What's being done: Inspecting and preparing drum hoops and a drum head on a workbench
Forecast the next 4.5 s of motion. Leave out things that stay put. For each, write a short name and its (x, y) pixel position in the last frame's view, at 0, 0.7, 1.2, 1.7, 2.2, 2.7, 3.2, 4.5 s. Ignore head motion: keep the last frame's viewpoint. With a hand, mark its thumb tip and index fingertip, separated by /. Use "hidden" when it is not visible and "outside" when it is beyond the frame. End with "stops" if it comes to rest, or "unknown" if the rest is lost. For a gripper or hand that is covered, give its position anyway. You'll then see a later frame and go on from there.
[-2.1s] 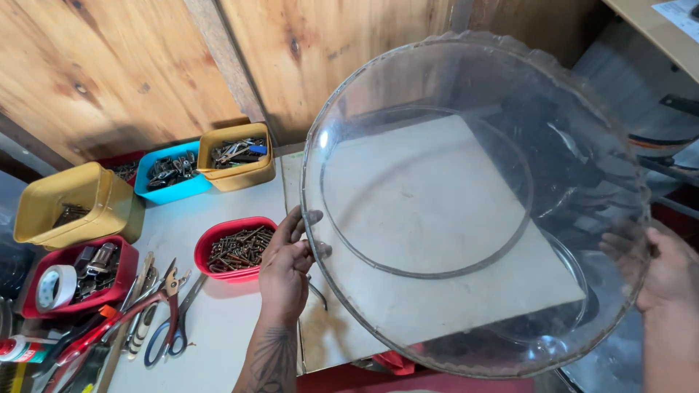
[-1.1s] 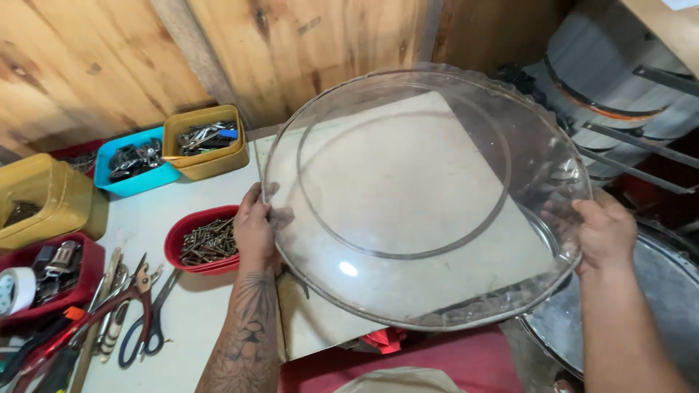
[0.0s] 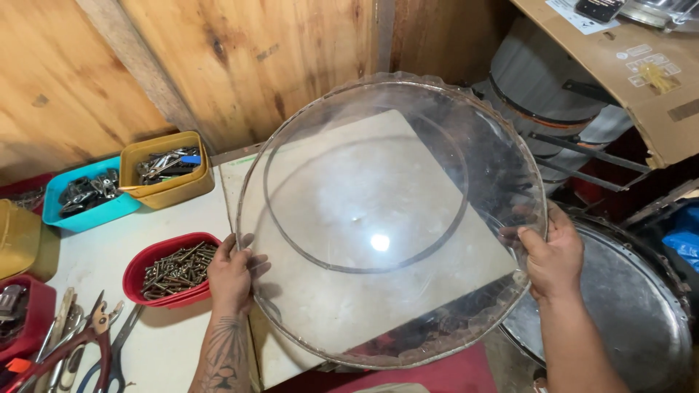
clear round drum head: (391, 221) (394, 207) (414, 214) (410, 220) (408, 218) (409, 220) (409, 220) (440, 213)
small dark nippers: (259, 305) (259, 305) (258, 300) (259, 313) (177, 301) (171, 297) (198, 293) (193, 314)
red oval tub of screws: (174, 271) (174, 271) (174, 271) (174, 271) (174, 271) (174, 271) (178, 273) (251, 291)
left hand: (248, 250)/(237, 236) (289, 257)/(275, 248) (251, 311)/(246, 293) (245, 318)/(253, 315) (178, 297)/(176, 287) (196, 309)/(181, 282) (213, 301)/(203, 282) (213, 316)/(214, 308)
right hand: (522, 229)/(529, 205) (487, 261)/(483, 232) (481, 273)/(483, 265) (480, 281)/(479, 278) (475, 306)/(473, 303) (460, 298)/(453, 308) (456, 303)/(450, 308) (492, 286)/(496, 263)

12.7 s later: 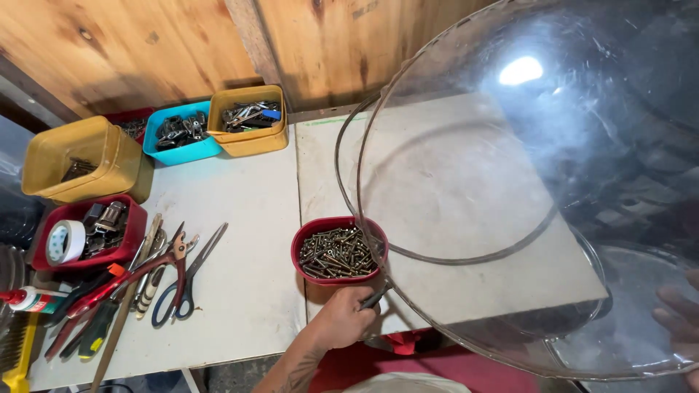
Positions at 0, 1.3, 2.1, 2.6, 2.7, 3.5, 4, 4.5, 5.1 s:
clear round drum head: (557, 180) (558, 185) (553, 185) (555, 177) (556, 175) (554, 191) (555, 187) (552, 205) (536, 221)
small dark nippers: (375, 297) (375, 298) (375, 304) (379, 298) (379, 297) (371, 306) (381, 306) (376, 308) (366, 311)
left hand: (367, 313)/(361, 317) (366, 314)/(360, 315) (368, 321)/(358, 327) (375, 317)/(368, 324) (375, 315)/(368, 323) (367, 324)/(370, 329) (374, 323)/(365, 332) (367, 325)/(361, 325) (360, 331)/(354, 337)
right hand: outside/(692, 273) outside/(678, 278) (687, 305)/(669, 281) (688, 307)/(674, 287) (688, 309)/(674, 289) (681, 308)/(666, 283) (682, 311)/(666, 289) (678, 319)/(663, 292) (667, 310)/(651, 291)

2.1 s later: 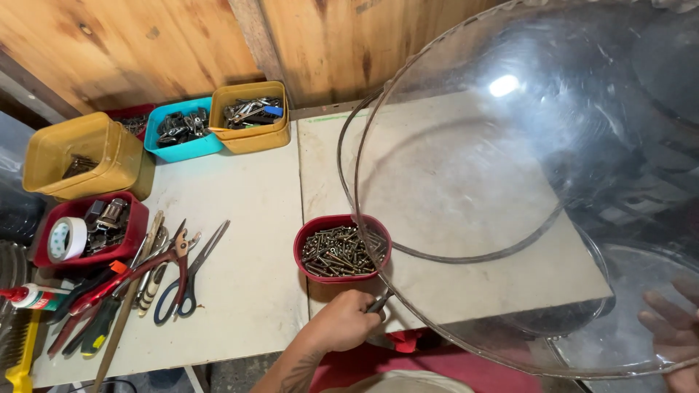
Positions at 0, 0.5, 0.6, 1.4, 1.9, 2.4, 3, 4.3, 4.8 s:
clear round drum head: (557, 183) (560, 175) (560, 173) (558, 190) (559, 186) (556, 203) (540, 220) (535, 185) (553, 158)
small dark nippers: (379, 302) (383, 296) (383, 296) (374, 304) (385, 305) (379, 306) (370, 310) (368, 297) (375, 261)
left hand: (372, 319)/(362, 326) (378, 316)/(371, 323) (378, 314)/(372, 321) (370, 323)/(373, 328) (378, 322)/(369, 331) (371, 323)/(365, 323) (364, 330)/(358, 336) (371, 312)/(366, 322) (380, 277)/(384, 284)
right hand: (691, 304)/(673, 280) (693, 306)/(679, 286) (693, 308)/(678, 288) (685, 307)/(670, 282) (687, 310)/(670, 288) (682, 318)/(667, 291) (671, 309)/(655, 290) (658, 286)/(646, 273) (657, 255)/(656, 246)

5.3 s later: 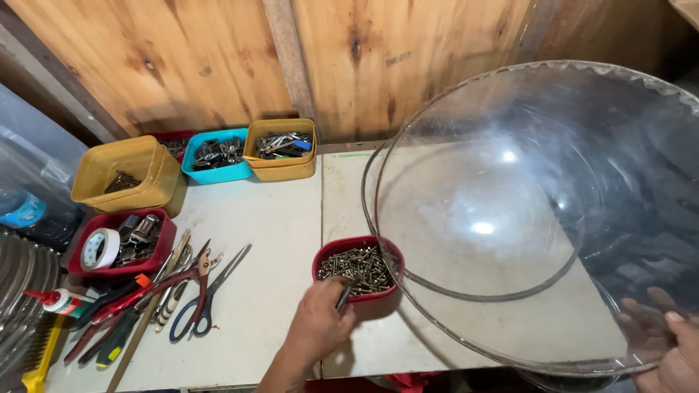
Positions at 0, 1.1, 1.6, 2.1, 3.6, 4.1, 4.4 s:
clear round drum head: (557, 216) (525, 171) (520, 163) (517, 159) (520, 166) (521, 166) (522, 159)
small dark nippers: (344, 296) (340, 260) (365, 263) (367, 259) (373, 264) (371, 267) (369, 269)
red oval tub of screws: (358, 270) (337, 232) stops
left hand: (352, 310)/(350, 296) (354, 261)/(347, 261) (368, 279)/(374, 280) (364, 279)/(370, 283) (373, 279)/(375, 286) (368, 279)/(377, 280) (369, 287)/(376, 286)
right hand: (667, 314)/(663, 303) (608, 251)/(631, 254) (610, 242)/(630, 242) (608, 234)/(630, 233) (612, 242)/(630, 242) stops

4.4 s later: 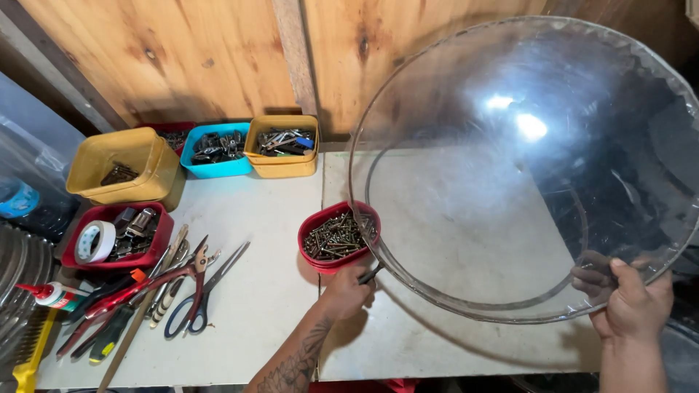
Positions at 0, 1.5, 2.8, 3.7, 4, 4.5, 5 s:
clear round drum head: (528, 169) (522, 186) (526, 186) (531, 177) (532, 178) (526, 188) (531, 177)
left hand: (368, 292)/(376, 292) (365, 297)/(377, 298) (368, 300)/(377, 301) (373, 298)/(378, 301) (370, 299)/(378, 301) (366, 300)/(374, 302) (373, 299)/(379, 306)
right hand: (615, 261)/(633, 260) (610, 269)/(625, 268) (607, 276)/(625, 277) (607, 277)/(625, 278) (608, 279)/(625, 281) (605, 259)/(639, 265) (607, 263)/(638, 266)

